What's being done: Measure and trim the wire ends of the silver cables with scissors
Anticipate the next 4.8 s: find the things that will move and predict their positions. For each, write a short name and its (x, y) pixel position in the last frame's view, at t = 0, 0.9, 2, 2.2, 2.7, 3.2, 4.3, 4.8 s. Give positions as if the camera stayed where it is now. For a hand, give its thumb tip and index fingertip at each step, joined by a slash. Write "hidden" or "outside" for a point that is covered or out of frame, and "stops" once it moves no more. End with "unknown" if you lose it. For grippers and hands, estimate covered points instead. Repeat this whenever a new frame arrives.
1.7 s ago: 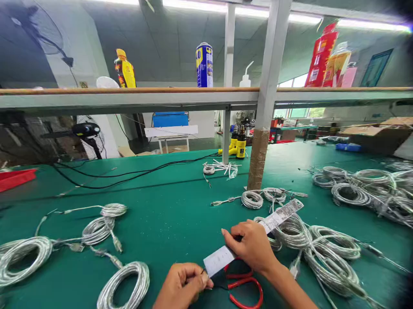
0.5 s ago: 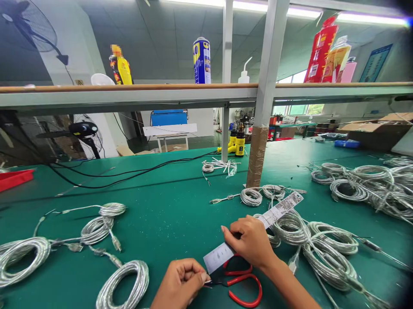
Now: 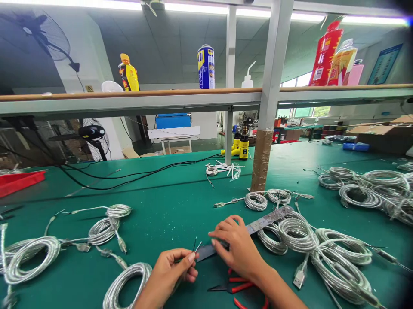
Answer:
red-handled scissors: (237, 288) (237, 288) (230, 283) (233, 283) (207, 247) (208, 266) (212, 266) (205, 277)
coiled silver cable: (128, 287) (128, 291) (129, 290) (128, 290) (128, 289) (129, 288) (129, 289) (103, 276)
left hand: (199, 253)/(199, 259) (195, 254)/(197, 261) (197, 250)/(202, 259) (196, 250)/(202, 259) (194, 248)/(201, 258) (192, 250)/(196, 261) (194, 253)/(199, 263) (73, 197)/(80, 191)
right hand: (213, 239)/(207, 238) (183, 272)/(185, 281) (231, 283)/(225, 280) (256, 278)/(241, 273) (206, 246)/(207, 255) (193, 273)/(216, 274) (199, 265)/(222, 275) (206, 288)/(208, 281)

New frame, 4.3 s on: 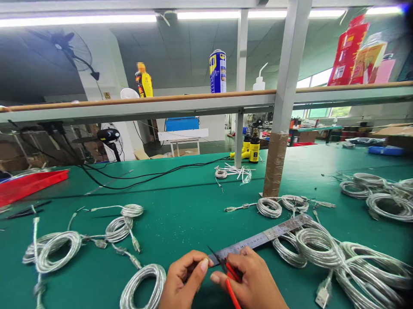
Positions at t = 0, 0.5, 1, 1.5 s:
red-handled scissors: (228, 275) (219, 285) (221, 285) (220, 279)
coiled silver cable: (143, 288) (121, 273) (88, 225) (88, 225)
left hand: (209, 259)/(212, 270) (98, 197)/(104, 192) unknown
right hand: (213, 272)/(236, 285) (219, 296)/(220, 289) (217, 304)/(214, 288) (210, 296)/(211, 278)

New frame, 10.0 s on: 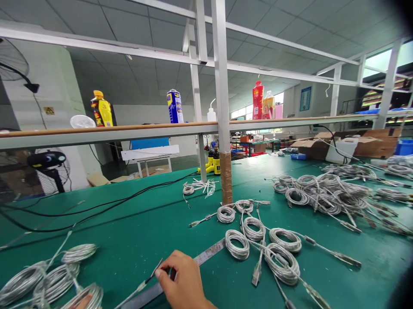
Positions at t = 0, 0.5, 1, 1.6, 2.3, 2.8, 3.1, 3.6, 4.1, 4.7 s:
coiled silver cable: (86, 300) (100, 283) (123, 281) (129, 280) (132, 279) (134, 278) (132, 276) (130, 280) stops
right hand: (160, 272)/(156, 274) (172, 257)/(170, 265) (176, 252)/(176, 257) (183, 246)/(184, 251) (167, 262)/(168, 272) (173, 263)/(172, 265) (182, 244)/(178, 244) (184, 242)/(184, 249) (183, 242)/(182, 250) (193, 229)/(192, 237)

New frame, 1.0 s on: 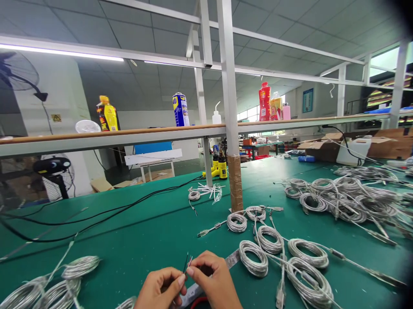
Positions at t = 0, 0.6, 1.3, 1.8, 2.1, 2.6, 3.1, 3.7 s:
coiled silver cable: (128, 305) (135, 304) (138, 302) (140, 300) (139, 301) (137, 305) stops
left hand: (189, 270)/(186, 291) (194, 265)/(199, 272) (191, 259)/(192, 264) unknown
right hand: (187, 268)/(186, 274) (195, 260)/(196, 266) (178, 281)/(178, 292) (184, 281)/(183, 283) (195, 259)/(189, 259) (196, 257)/(196, 265) (195, 257)/(194, 266) (205, 242)/(204, 251)

